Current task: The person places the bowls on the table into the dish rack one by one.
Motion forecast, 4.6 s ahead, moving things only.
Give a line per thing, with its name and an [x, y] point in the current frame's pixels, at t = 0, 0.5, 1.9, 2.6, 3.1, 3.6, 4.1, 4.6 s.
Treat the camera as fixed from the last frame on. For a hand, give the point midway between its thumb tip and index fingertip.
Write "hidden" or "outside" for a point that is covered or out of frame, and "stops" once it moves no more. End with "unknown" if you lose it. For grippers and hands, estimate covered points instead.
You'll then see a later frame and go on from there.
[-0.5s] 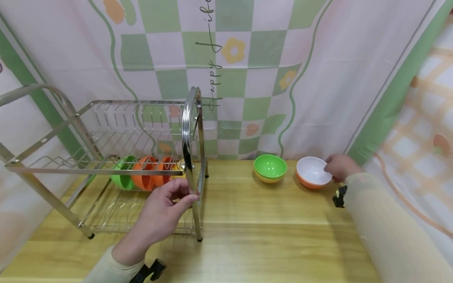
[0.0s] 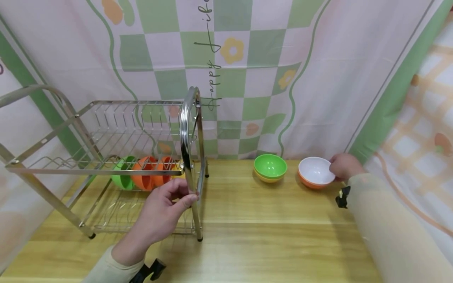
white bowl: [315, 167] [318, 165] [300, 184] [286, 196] [282, 202] [274, 213] [261, 228] [254, 227]
left hand: [205, 196] [205, 196] [205, 197] [206, 195] [202, 217] [228, 224] [242, 209] [243, 210]

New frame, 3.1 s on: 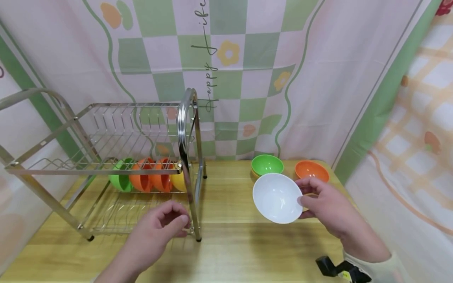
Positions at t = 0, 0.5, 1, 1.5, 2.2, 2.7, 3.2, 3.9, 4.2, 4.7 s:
white bowl: [277, 198] [271, 208] [258, 222] [252, 224] [250, 227] [227, 253] [169, 248] [151, 218] [151, 215] [153, 211]
left hand: [200, 216] [226, 223] [239, 208] [240, 209] [241, 213] [224, 232] [175, 227] [157, 204] [157, 202] [161, 198]
right hand: [303, 192] [296, 200] [284, 211] [277, 212] [275, 214] [273, 208] [246, 200] [198, 186] [194, 192] [195, 194]

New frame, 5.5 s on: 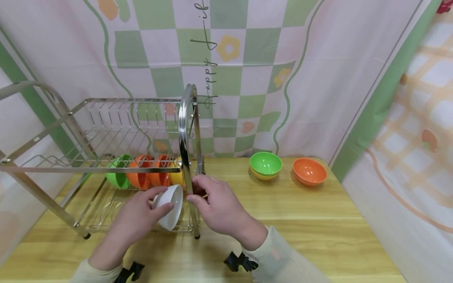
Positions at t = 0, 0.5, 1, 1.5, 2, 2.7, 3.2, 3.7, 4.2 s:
white bowl: [170, 207] [172, 206] [174, 204] [175, 205] [176, 204] [181, 214] stops
left hand: [181, 195] [183, 195] [184, 196] [184, 196] [185, 195] [184, 180] [195, 183] [202, 191] [203, 192]
right hand: [195, 193] [194, 192] [195, 193] [194, 192] [214, 186] [272, 167] [309, 163] [343, 167] [345, 178]

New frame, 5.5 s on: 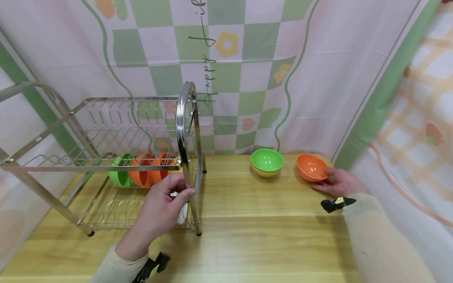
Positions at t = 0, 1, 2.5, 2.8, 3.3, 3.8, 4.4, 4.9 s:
orange bowl: [312, 168] [316, 165] [278, 185] [274, 193] [275, 197] [266, 208] [258, 217] [256, 219]
left hand: [201, 191] [202, 191] [203, 191] [204, 190] [213, 212] [237, 204] [243, 205] [244, 205]
right hand: [332, 172] [339, 167] [306, 179] [301, 184] [300, 188] [292, 197] [283, 203] [280, 205]

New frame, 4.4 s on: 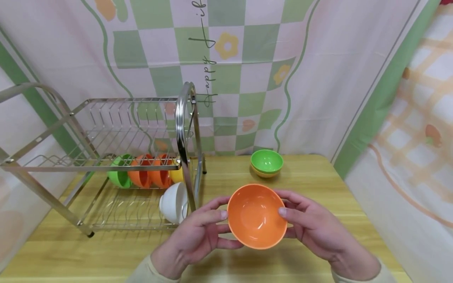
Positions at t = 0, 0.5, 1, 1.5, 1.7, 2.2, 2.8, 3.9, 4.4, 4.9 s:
orange bowl: [257, 216] [255, 219] [252, 220] [224, 234] [194, 241] [147, 222] [128, 206] [143, 203] [147, 203] [149, 202]
left hand: [243, 205] [244, 205] [242, 208] [215, 222] [190, 226] [141, 212] [129, 200] [152, 198] [157, 198] [157, 199]
right hand: [283, 203] [279, 205] [278, 205] [277, 190] [269, 187] [221, 185] [195, 183] [195, 187] stops

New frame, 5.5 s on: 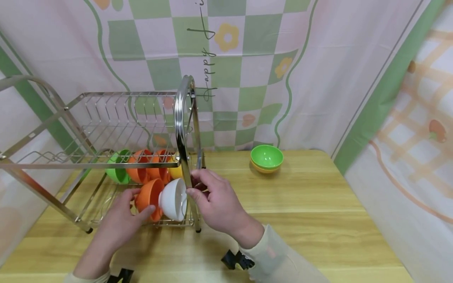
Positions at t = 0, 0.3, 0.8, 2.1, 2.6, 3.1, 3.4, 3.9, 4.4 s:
orange bowl: [149, 200] [149, 200] [140, 196] stops
left hand: [158, 198] [158, 197] [160, 190] [200, 180] stops
right hand: [195, 186] [196, 186] [200, 189] [308, 158] [306, 152] [294, 153] [289, 155] [291, 158] [293, 155]

